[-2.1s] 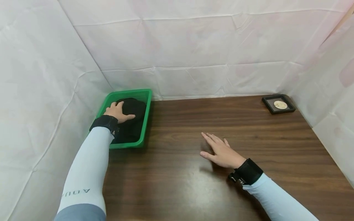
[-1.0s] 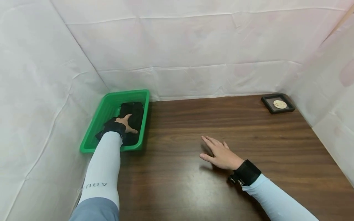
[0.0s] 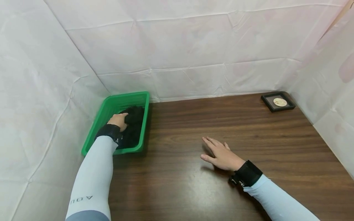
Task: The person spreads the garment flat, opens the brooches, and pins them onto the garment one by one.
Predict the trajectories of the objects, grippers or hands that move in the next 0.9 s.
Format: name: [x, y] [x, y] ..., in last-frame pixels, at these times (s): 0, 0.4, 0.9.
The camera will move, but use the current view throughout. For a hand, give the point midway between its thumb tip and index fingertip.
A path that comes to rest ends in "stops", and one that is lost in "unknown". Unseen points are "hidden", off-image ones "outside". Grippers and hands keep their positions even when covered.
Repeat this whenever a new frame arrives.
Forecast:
black button-up shirt: [131, 126] [128, 119] [128, 110]
left hand: [126, 119] [120, 111] [118, 101]

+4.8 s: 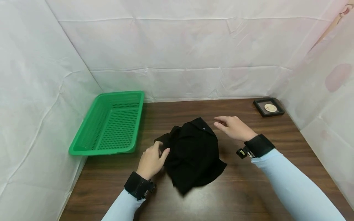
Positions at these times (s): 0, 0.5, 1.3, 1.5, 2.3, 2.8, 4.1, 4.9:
black button-up shirt: [194, 153] [194, 153] [192, 152] [195, 147] [201, 147] [197, 151] [198, 157] [198, 157]
left hand: [165, 147] [169, 158] [172, 158] [172, 157] [171, 155] [173, 153] [186, 166] [184, 165]
right hand: [214, 121] [197, 117] [196, 115] [200, 108] [221, 131] [212, 165] [182, 137] [191, 135]

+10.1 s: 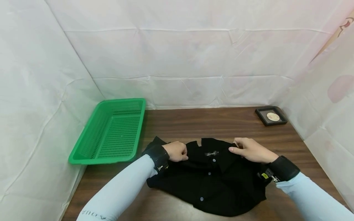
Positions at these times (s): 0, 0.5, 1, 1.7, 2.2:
left hand: [183, 160] [186, 147] [186, 135] [177, 144] [170, 143]
right hand: [236, 150] [236, 144] [229, 140] [239, 152] [245, 158]

